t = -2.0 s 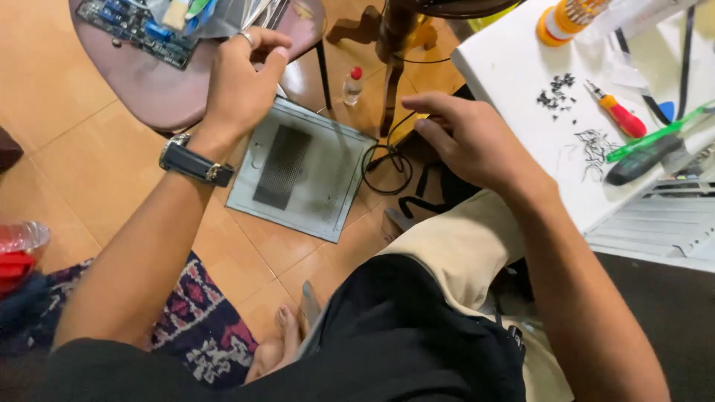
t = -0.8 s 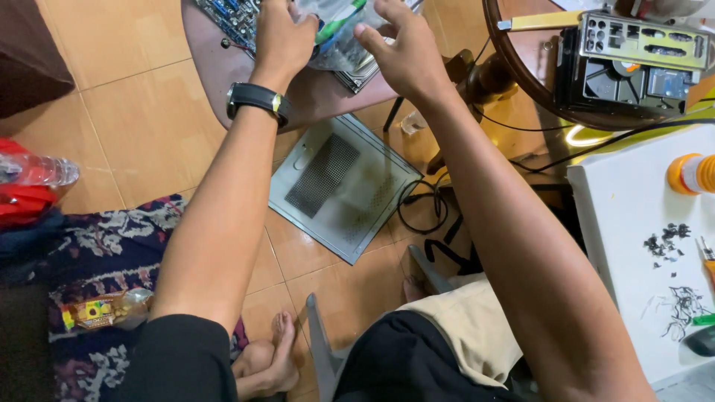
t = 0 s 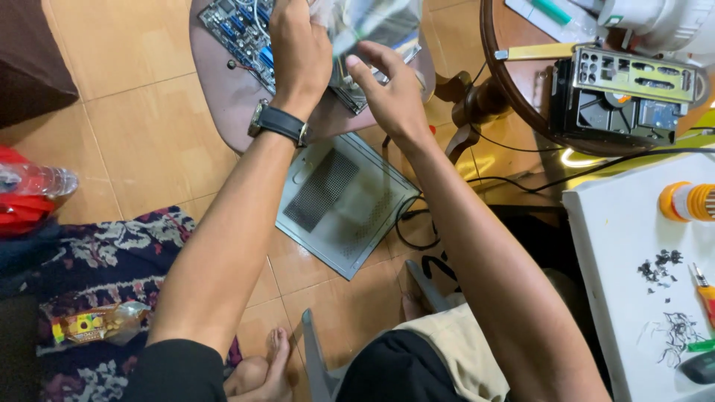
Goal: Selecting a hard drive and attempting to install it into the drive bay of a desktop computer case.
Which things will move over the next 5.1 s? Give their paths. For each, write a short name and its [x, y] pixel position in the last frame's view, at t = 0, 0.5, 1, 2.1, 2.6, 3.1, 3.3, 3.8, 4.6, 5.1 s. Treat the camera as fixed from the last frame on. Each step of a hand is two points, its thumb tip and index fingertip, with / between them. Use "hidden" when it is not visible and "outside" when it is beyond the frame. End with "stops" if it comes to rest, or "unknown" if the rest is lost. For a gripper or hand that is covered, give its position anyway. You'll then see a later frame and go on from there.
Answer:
clear plastic bag of tools: [366, 16] outside outside [244, 57] [249, 46] [268, 43] [273, 53] [275, 67] stops
silver hard drive with white label: [371, 69] [371, 69] [358, 56] [371, 52] [376, 57] [384, 68] [385, 69] [403, 100] [475, 142] hidden
left hand: [315, 17]/outside outside [167, 41]/[151, 2] [222, 101]/[213, 97] [229, 100]/[218, 103] [274, 72]/[254, 83] [292, 96]/[249, 93] [249, 110]/[213, 112] [429, 103]/[403, 103] outside
right hand: [353, 64]/[360, 48] [351, 80]/[378, 54] [347, 89]/[379, 78] [358, 78]/[373, 107] [361, 91]/[375, 115] [373, 99]/[385, 115] [378, 101]/[386, 109] [397, 133]/[409, 126] [438, 155]/[447, 132] outside

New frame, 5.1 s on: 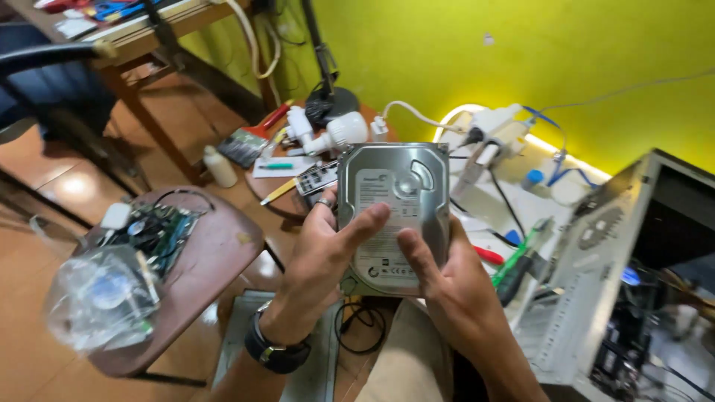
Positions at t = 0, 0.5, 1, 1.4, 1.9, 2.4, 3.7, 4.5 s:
silver hard drive with white label: [393, 218] outside outside outside outside outside outside outside
left hand: [378, 214]/[373, 183] outside/[690, 226] outside outside outside outside/[705, 232] outside outside
right hand: [404, 237]/[411, 217] outside outside outside outside outside outside outside

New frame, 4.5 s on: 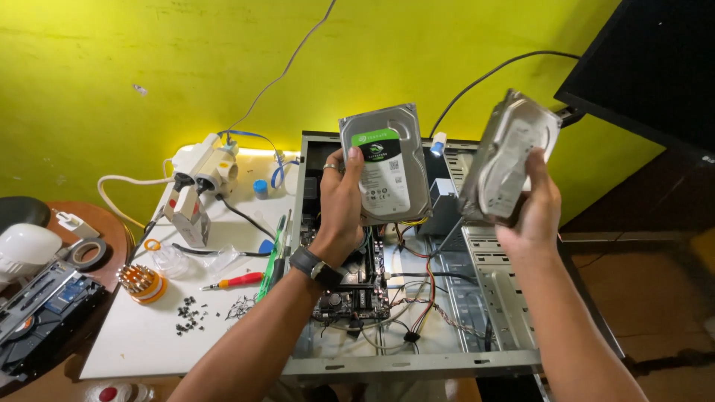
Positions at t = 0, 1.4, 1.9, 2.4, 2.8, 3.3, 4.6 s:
silver hard drive with white label: [511, 160] hidden [615, 253] [603, 254] [577, 249] [485, 211] [436, 191]
silver hard drive with green label: [385, 164] [222, 249] [248, 223] [260, 224] stops
left hand: [349, 149]/[356, 148] [209, 241]/[191, 228] [237, 208]/[226, 207] [249, 214]/[240, 222] [256, 222]/[235, 222] [452, 223]/[433, 189] [414, 206]/[415, 186]
right hand: [543, 142]/[521, 154] [606, 249]/[612, 249] [626, 244]/[594, 236] [627, 241]/[579, 241] [598, 249]/[579, 251] [520, 208]/[505, 196] [421, 209]/[441, 206]

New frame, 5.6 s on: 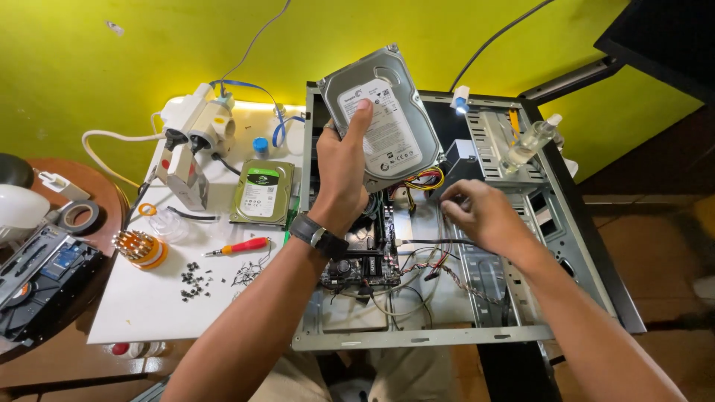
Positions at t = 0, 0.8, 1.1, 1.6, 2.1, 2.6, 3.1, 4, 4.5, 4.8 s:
silver hard drive with white label: [379, 117] [382, 122] [393, 131] [399, 133] [405, 135] [408, 136] [408, 135] [419, 139] [416, 139] [412, 139]
multicolored power supply cables: [438, 203] [486, 175] [496, 161] [467, 186] [436, 229] [459, 218] [449, 198] [436, 217] [427, 208] [427, 217]
left hand: [364, 98]/[357, 112] [367, 104]/[361, 115] [393, 112]/[380, 119] [402, 118]/[387, 117] [411, 120]/[386, 117] [405, 128]/[392, 120] [406, 127]/[390, 119] [414, 135]/[399, 125] [412, 132]/[399, 125] [409, 131]/[397, 129]
right hand: [443, 212]/[444, 205] [498, 158]/[494, 147] [531, 145]/[514, 139] [466, 197]/[454, 202] [436, 232]/[437, 220] [447, 195]/[448, 172] [444, 185]/[442, 157] [438, 198]/[439, 202] [437, 230]/[438, 226] [423, 236]/[421, 231]

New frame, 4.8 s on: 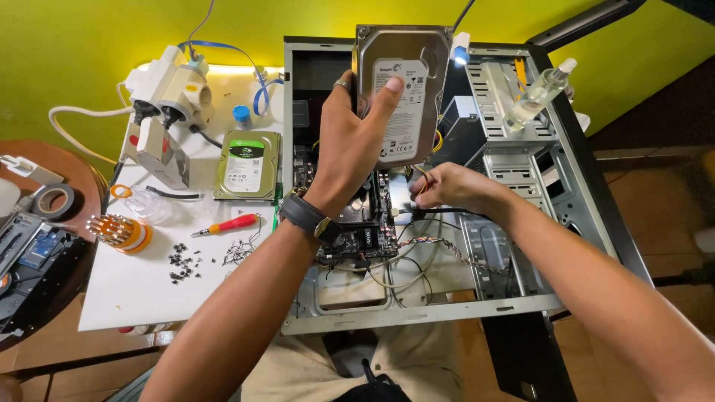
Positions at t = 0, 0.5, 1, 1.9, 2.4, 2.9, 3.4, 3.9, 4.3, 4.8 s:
silver hard drive with white label: [401, 96] [403, 97] [401, 97] [416, 97] [415, 95] [403, 101] stops
multicolored power supply cables: [423, 182] [420, 180] [438, 187] [456, 194] [459, 194] [443, 201] [445, 209] [432, 215] stops
left hand: [396, 86]/[383, 84] [398, 87]/[382, 81] [396, 88]/[379, 83] [406, 90]/[393, 93] [404, 88]/[389, 86] [407, 86]/[362, 79] [408, 90]/[363, 81] stops
right hand: [420, 202]/[417, 198] [424, 193]/[424, 198] [459, 193]/[458, 192] [463, 228]/[471, 236] [461, 233]/[462, 242] [464, 225]/[464, 220] [430, 290]/[440, 273] [426, 293]/[422, 297] [434, 299]/[435, 297] [431, 305]/[440, 307]

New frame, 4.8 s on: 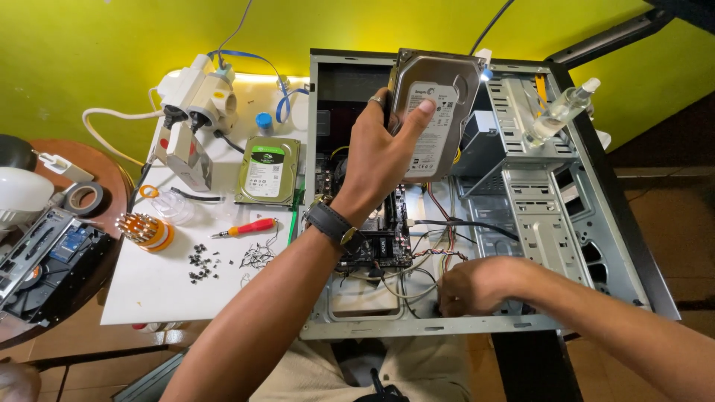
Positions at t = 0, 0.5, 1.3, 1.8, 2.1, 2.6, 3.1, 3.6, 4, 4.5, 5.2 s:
silver hard drive with white label: [433, 115] [433, 115] [434, 115] [435, 115] [433, 117] [416, 109] [382, 97] [399, 100] [403, 96] [386, 88] [372, 92]
multicolored power supply cables: [449, 223] [451, 215] [454, 221] [451, 214] [449, 209] [437, 187] [440, 185] [435, 182] [440, 180] stops
left hand: [439, 104]/[392, 95] [439, 102]/[391, 93] [439, 102]/[393, 94] [440, 103]/[393, 92] [439, 102]/[392, 94] [426, 91]/[378, 86] [388, 88]/[347, 81] [404, 92]/[383, 87] [410, 84]/[364, 80] [393, 77]/[350, 76] [375, 80]/[338, 80]
right hand: [446, 315]/[454, 317] [442, 203]/[450, 200] [438, 210]/[445, 206] [458, 198]/[458, 198] [449, 195]/[453, 194] [443, 193]/[444, 196] [432, 134]/[434, 132] [416, 142]/[426, 140] [401, 123]/[404, 120] [414, 147]/[416, 128] [451, 141]/[440, 127]

